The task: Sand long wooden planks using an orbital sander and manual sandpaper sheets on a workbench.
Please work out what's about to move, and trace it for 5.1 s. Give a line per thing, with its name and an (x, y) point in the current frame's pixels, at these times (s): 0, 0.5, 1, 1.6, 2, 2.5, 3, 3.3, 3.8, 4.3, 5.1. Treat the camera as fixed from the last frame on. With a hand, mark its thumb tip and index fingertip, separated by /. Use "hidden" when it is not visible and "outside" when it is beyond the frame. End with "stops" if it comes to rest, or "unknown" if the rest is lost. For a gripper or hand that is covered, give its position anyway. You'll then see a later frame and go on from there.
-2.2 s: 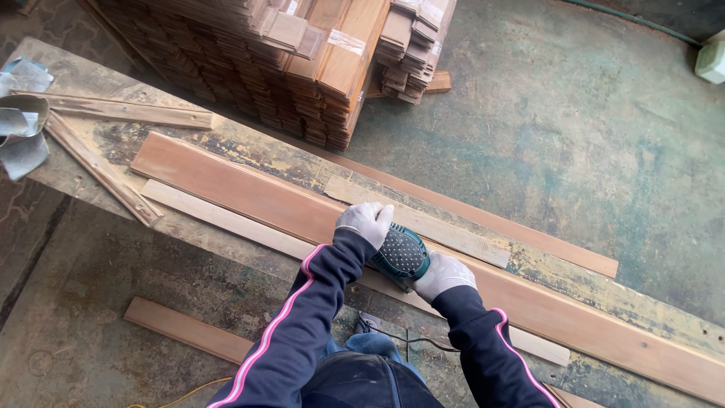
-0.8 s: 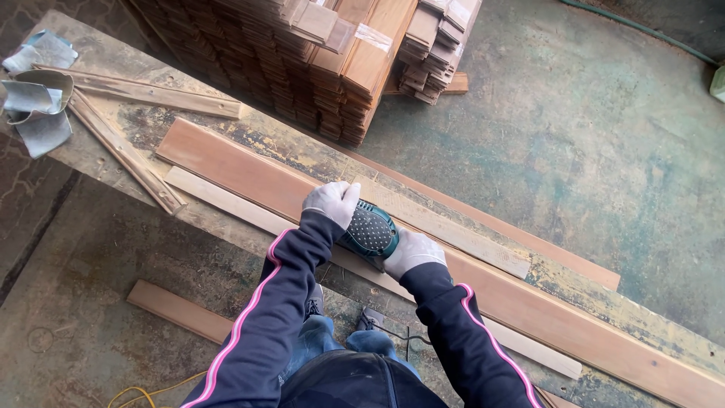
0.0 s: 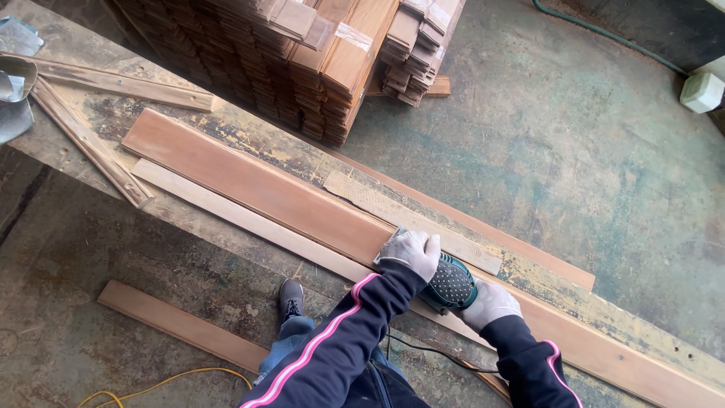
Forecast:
teal and black orbital sander: (449, 282) (397, 261) (357, 237) (461, 283) (499, 285) (463, 263) (395, 225) (353, 201) (290, 182) (360, 207) (509, 287)
left hand: (434, 236)/(426, 248) (378, 217)/(374, 229) (335, 194)/(335, 206) (443, 238)/(436, 251) (485, 238)/(476, 248) (445, 217)/(436, 229) (375, 179)/(371, 194) (333, 154)/(332, 168) (268, 146)/(273, 153) (341, 167)/(342, 179) (495, 237)/(485, 250)
right hand: (449, 304)/(464, 300) (405, 282)/(413, 263) (367, 259)/(376, 239) (462, 306)/(480, 297) (497, 304)/(509, 298) (465, 289)/(483, 280) (404, 250)/(421, 239) (358, 226)/(379, 213) (317, 203)/(321, 201) (388, 232)/(389, 228) (505, 311)/(520, 304)

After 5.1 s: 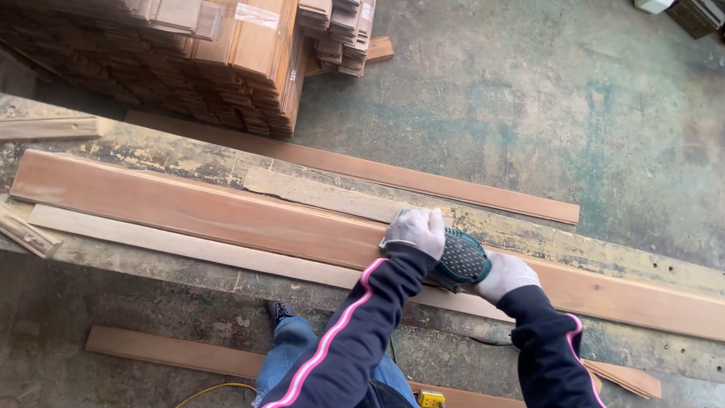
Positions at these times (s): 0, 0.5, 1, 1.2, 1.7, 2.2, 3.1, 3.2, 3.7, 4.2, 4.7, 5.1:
teal and black orbital sander: (461, 258) (496, 277) (416, 259) (412, 262) (485, 282) (434, 280) (279, 248) (277, 247) (299, 251) (338, 260) (371, 252) (308, 237)
left hand: (434, 210)/(431, 225) (470, 234)/(466, 246) (387, 218)/(385, 230) (379, 220)/(378, 235) (455, 244)/(450, 257) (399, 244)/(398, 255) (235, 210)/(244, 223) (233, 208)/(243, 221) (257, 211)/(264, 224) (301, 220)/(304, 233) (339, 205)/(340, 215) (261, 188)/(273, 202)
right hand: (462, 284)/(478, 273) (496, 298)/(514, 285) (428, 277)/(438, 261) (424, 280)/(437, 267) (491, 303)/(506, 286) (446, 298)/(463, 285) (296, 272)/(315, 255) (293, 271)/(314, 253) (313, 275)/(333, 254) (355, 283)/(368, 266) (376, 274)/(398, 259) (317, 266)/(342, 246)

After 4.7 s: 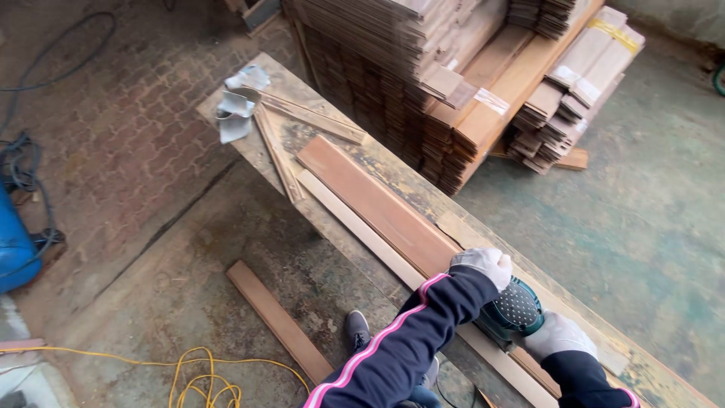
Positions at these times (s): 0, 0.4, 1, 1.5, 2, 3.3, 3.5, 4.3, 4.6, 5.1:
teal and black orbital sander: (513, 308) (468, 267) (362, 187) (326, 143) (276, 115) (329, 155) (308, 136) (298, 130) (331, 154) (393, 207)
left hand: (505, 254)/(497, 263) (453, 212)/(451, 227) (348, 137)/(352, 154) (312, 99)/(319, 114) (276, 81)/(282, 94) (323, 109)/(326, 129) (301, 98)/(305, 120) (294, 93)/(299, 110) (324, 110)/(327, 128) (382, 155)/(380, 173)
right hand: (509, 330)/(534, 329) (465, 294)/(489, 289) (357, 212)/(379, 204) (319, 167)/(347, 164) (272, 130)/(287, 132) (323, 176)/(346, 173) (302, 157)/(323, 154) (287, 148)/(308, 146) (324, 177)/(345, 175) (389, 236)/(411, 237)

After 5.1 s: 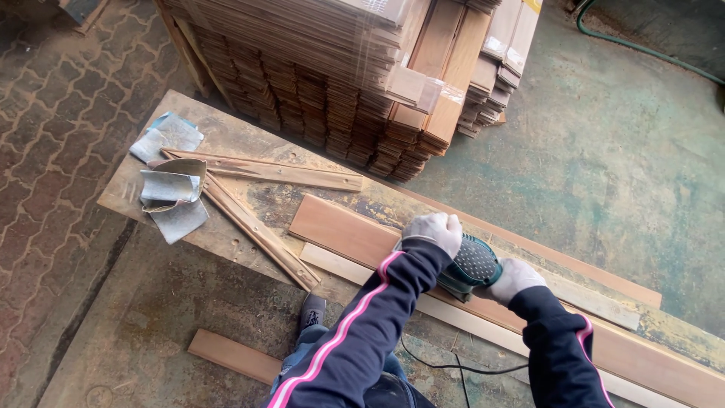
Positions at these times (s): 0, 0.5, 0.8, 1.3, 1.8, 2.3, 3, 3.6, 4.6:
teal and black orbital sander: (472, 263) (483, 267) (439, 248) (391, 231) (354, 221) (405, 266) (349, 232) (322, 228) (564, 309)
left hand: (452, 215)/(444, 228) (462, 222)/(456, 234) (417, 203)/(412, 216) (365, 185)/(366, 199) (326, 176)/(330, 197) (376, 223)/(375, 237) (320, 188)/(322, 205) (301, 194)/(304, 198) (542, 266)/(532, 276)
right hand: (475, 292)/(490, 283) (488, 293)/(503, 284) (453, 277)/(463, 267) (406, 256)/(416, 246) (371, 245)/(382, 235) (412, 290)/(429, 279) (360, 255)/(377, 246) (354, 255)/(359, 250) (576, 337)/(581, 322)

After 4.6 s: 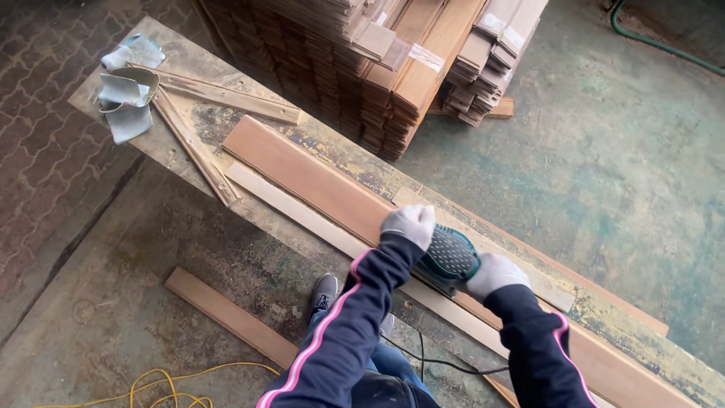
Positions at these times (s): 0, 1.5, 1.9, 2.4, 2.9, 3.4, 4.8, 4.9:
teal and black orbital sander: (449, 255) (410, 207) (478, 254) (529, 298) (460, 266) (375, 218) (455, 273) (463, 276)
left hand: (427, 206)/(425, 220) (398, 155)/(393, 170) (471, 197)/(461, 210) (518, 244)/(507, 256) (449, 215)/(444, 226) (360, 171)/(361, 183) (431, 223)/(429, 236) (439, 226)/(436, 239)
right hand: (454, 284)/(469, 274) (417, 235)/(433, 227) (475, 279)/(495, 275) (525, 320)/(542, 318) (466, 287)/(482, 282) (382, 238)/(396, 229) (460, 295)/(476, 287) (467, 297)/(481, 290)

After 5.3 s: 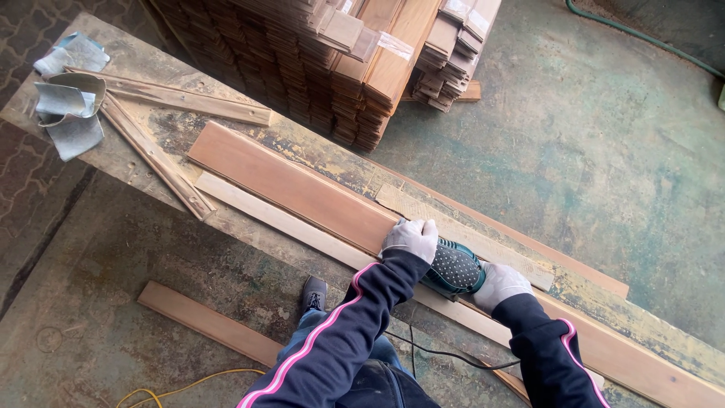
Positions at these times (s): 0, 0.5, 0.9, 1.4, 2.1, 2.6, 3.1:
teal and black orbital sander: (454, 269) (415, 241) (403, 235) (434, 246) (503, 281) (490, 277) (460, 262)
left hand: (429, 220)/(426, 233) (404, 192)/(393, 205) (385, 190)/(381, 204) (418, 199)/(410, 212) (491, 235)/(478, 246) (476, 231)/(465, 242) (443, 216)/(435, 227)
right hand: (461, 290)/(471, 280) (426, 265)/(439, 256) (424, 257)/(428, 247) (445, 270)/(460, 262) (504, 305)/(518, 292) (497, 300)/(511, 293) (469, 284)/(481, 277)

